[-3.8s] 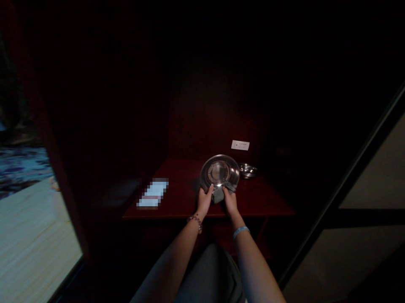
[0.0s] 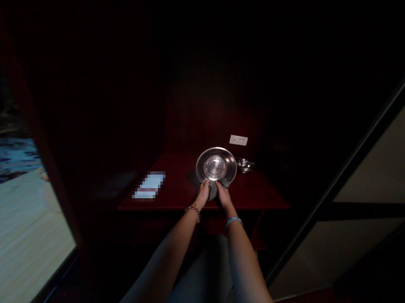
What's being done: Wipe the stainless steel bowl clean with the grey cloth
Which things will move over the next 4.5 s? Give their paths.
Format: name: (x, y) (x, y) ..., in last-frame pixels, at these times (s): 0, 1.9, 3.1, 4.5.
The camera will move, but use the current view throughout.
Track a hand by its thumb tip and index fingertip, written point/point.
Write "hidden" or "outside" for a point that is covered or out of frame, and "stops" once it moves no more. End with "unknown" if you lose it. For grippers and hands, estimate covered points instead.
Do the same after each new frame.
large stainless steel bowl: (216, 167) (219, 168) (212, 167) (220, 179)
grey cloth: (213, 189) (218, 189) (213, 190) (219, 176)
left hand: (210, 178)/(213, 180) (217, 182)/(217, 182) (203, 178)/(205, 176) (207, 180)/(209, 176)
right hand: (217, 182)/(215, 179) (221, 181)/(219, 180) (218, 181)/(215, 180) (222, 188)/(212, 187)

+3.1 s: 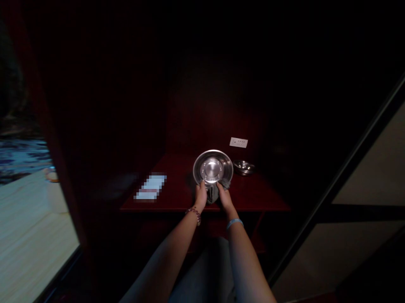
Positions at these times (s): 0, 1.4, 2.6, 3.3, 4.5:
large stainless steel bowl: (213, 169) (220, 181) (222, 184) stops
grey cloth: (213, 193) (219, 179) (226, 185) hidden (216, 178)
right hand: (218, 183)/(215, 183) (222, 190)/(212, 189) (227, 193)/(226, 182) unknown

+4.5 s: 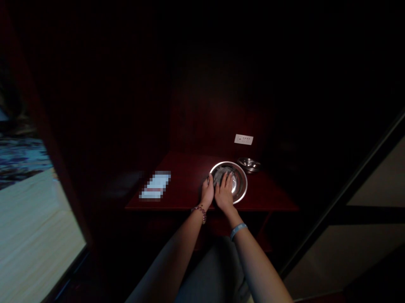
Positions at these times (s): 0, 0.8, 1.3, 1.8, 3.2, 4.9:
grey cloth: (221, 176) (218, 197) (235, 190) (229, 178) (230, 179) (223, 185)
right hand: (218, 184)/(226, 173) (217, 205)/(213, 192) (241, 192)/(234, 186) (234, 188)/(226, 177) (234, 184)/(223, 176) (228, 180)/(225, 178)

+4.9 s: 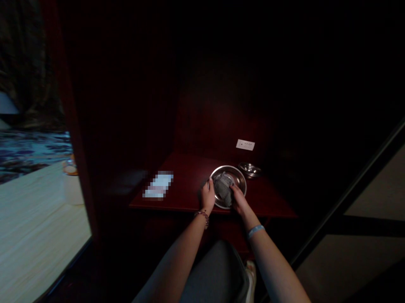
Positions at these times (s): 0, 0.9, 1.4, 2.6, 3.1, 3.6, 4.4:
grey cloth: (223, 189) (234, 182) (221, 185) (226, 183) (237, 191) (224, 200) (226, 188)
right hand: (229, 184)/(226, 182) (223, 190)/(230, 178) (215, 188)/(215, 179) (232, 189)/(221, 183) (240, 201)/(232, 194) (230, 205)/(221, 198) (233, 199)/(232, 185)

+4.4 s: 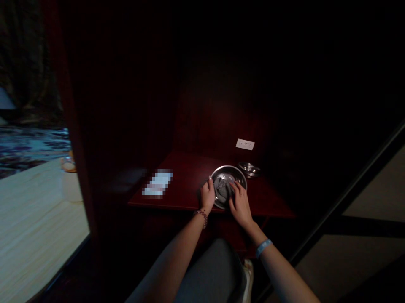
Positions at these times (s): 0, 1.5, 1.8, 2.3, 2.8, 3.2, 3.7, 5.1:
grey cloth: (225, 188) (214, 185) (218, 204) (233, 203) (224, 182) (240, 179) (227, 200) (260, 182)
left hand: (211, 178)/(217, 186) (207, 177)/(213, 188) (210, 177)/(216, 186) (211, 178)/(216, 188) (212, 178)/(217, 187) (213, 179)/(218, 188) (213, 179)/(218, 188) (204, 177)/(210, 181)
right hand: (231, 198)/(231, 184) (214, 191)/(211, 183) (217, 213)/(213, 197) (240, 209)/(235, 209) (233, 188)/(221, 183) (238, 187)/(230, 181) (231, 202)/(228, 203) (266, 186)/(262, 179)

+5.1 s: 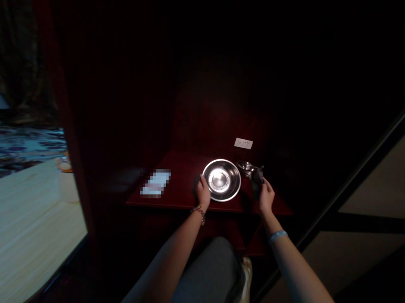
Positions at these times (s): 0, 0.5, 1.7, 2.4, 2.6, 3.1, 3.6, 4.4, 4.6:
large stainless steel bowl: (221, 179) (220, 178) (231, 167) (217, 183) (217, 183) (216, 184) (220, 186) stops
grey cloth: (257, 180) (250, 197) (250, 197) (250, 197) (242, 191) (243, 191) (240, 183) (203, 172) (205, 170)
left hand: (202, 176)/(208, 180) (201, 176)/(207, 180) (200, 175)/(207, 171) (198, 176)/(204, 180) (198, 176)/(203, 182) (199, 176)/(204, 182) (206, 176)/(209, 185) unknown
right hand: (263, 185)/(260, 177) (228, 203)/(221, 192) (243, 177)/(239, 173) (235, 188)/(232, 187) (245, 190)/(242, 185) (244, 201)/(243, 191) (239, 183)/(237, 181) (204, 188)/(198, 179) (206, 180)/(201, 175)

